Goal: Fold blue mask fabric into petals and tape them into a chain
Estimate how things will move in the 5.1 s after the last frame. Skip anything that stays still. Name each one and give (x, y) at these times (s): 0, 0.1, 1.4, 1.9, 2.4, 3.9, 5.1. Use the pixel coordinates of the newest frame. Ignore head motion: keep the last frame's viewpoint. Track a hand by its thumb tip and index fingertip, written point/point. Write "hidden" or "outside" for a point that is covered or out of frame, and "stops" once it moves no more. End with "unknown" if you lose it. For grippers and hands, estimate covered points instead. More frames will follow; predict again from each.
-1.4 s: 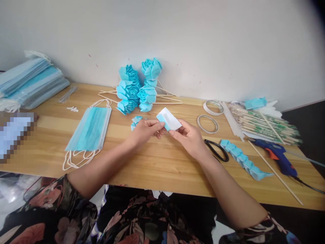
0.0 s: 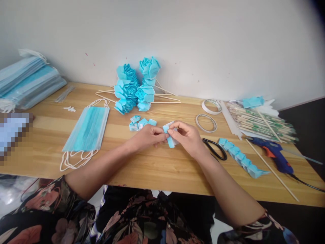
small blue and white mask fabric piece: (170, 134) (169, 133) (166, 121) stops
left hand: (169, 136)/(165, 144) (169, 134)/(164, 142) (165, 122)/(163, 129) (163, 121)/(161, 129) (164, 121)/(162, 128) (165, 122)/(160, 129) (167, 126)/(165, 132)
right hand: (167, 131)/(168, 132) (170, 130)/(168, 128) (180, 122)/(174, 112) (178, 127)/(173, 115) (170, 129)/(163, 130) (171, 132)/(166, 121) (171, 127)/(173, 127)

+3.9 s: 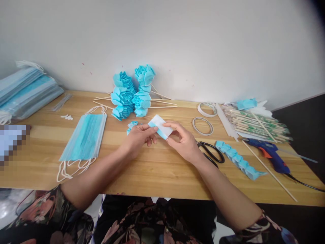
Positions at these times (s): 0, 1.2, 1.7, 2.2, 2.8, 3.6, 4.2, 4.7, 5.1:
small blue and white mask fabric piece: (160, 127) (163, 127) (161, 127) (161, 126) (162, 128) (162, 126) (163, 129) (165, 129) (166, 137)
left hand: (161, 128)/(157, 135) (163, 131)/(162, 137) (164, 131)/(162, 140) (163, 131)/(162, 141) (163, 134)/(161, 141) (162, 130)/(159, 138) (163, 133)/(156, 140) (162, 132)/(160, 139) (162, 135)/(160, 145)
right hand: (168, 137)/(163, 127) (167, 132)/(169, 133) (167, 133)/(169, 133) (167, 133)/(169, 133) (168, 132)/(169, 121) (167, 132)/(168, 134) (168, 131)/(166, 121) (166, 133)/(165, 122) (167, 134)/(166, 132)

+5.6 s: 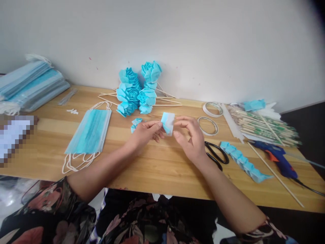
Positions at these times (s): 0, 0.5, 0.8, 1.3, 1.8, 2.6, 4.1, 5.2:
small blue and white mask fabric piece: (168, 123) (163, 123) (164, 122) (165, 124) (167, 124) (170, 127) (166, 135) (172, 134)
left hand: (165, 124)/(166, 130) (167, 124)/(165, 131) (167, 125)/(166, 131) (169, 128)/(167, 134) (168, 131)/(166, 137) (168, 130)/(165, 137) (167, 128)/(163, 137) (168, 134)/(166, 140)
right hand: (174, 131)/(175, 126) (172, 132)/(168, 132) (171, 131)/(170, 132) (173, 129)/(174, 130) (174, 129)/(174, 123) (171, 130)/(170, 123) (172, 134)/(169, 134) (173, 129)/(175, 135)

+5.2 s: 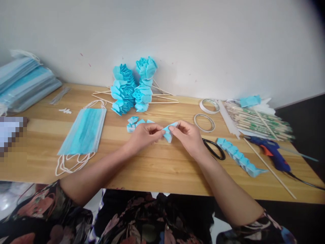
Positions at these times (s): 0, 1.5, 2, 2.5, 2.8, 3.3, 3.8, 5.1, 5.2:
small blue and white mask fabric piece: (169, 131) (166, 125) (168, 127) (168, 128) (168, 131) (167, 130) (167, 129) (164, 125) (164, 125)
right hand: (169, 127)/(171, 132) (169, 129)/(171, 128) (169, 128)/(168, 118) (169, 130)/(168, 117) (168, 129)/(166, 118) (176, 122)/(173, 114) (170, 128)/(167, 117) (167, 130)/(168, 125) (166, 131)/(166, 122)

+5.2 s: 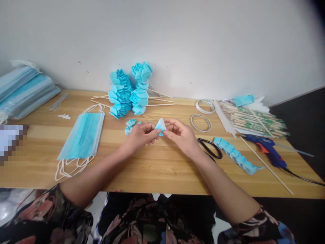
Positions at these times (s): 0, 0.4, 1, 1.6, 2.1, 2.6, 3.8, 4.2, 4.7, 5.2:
small blue and white mask fabric piece: (160, 127) (160, 128) (162, 135) (162, 136) (162, 135) (162, 136) (160, 133) stops
left hand: (162, 131)/(157, 136) (162, 132)/(158, 138) (164, 138)/(155, 144) (166, 137)/(159, 140) (163, 138)/(152, 143) (164, 137)/(157, 142) (163, 133)/(157, 138) (163, 133)/(157, 138) (163, 134)/(157, 139) (165, 137)/(158, 139)
right hand: (163, 132)/(163, 123) (162, 133)/(160, 125) (162, 134)/(162, 133) (168, 131)/(160, 133) (163, 135)/(162, 131) (166, 132)/(159, 133) (169, 128)/(162, 123) (164, 134)/(160, 123) (164, 133)/(160, 124) (167, 130)/(162, 124)

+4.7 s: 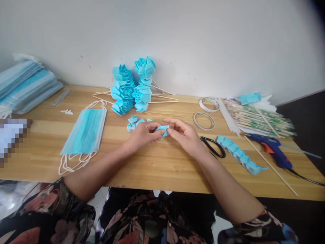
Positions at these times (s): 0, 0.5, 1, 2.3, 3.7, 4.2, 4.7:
right hand: (167, 130)/(163, 122) (170, 128)/(165, 121) (170, 128)/(165, 121) (166, 130)/(168, 131) stops

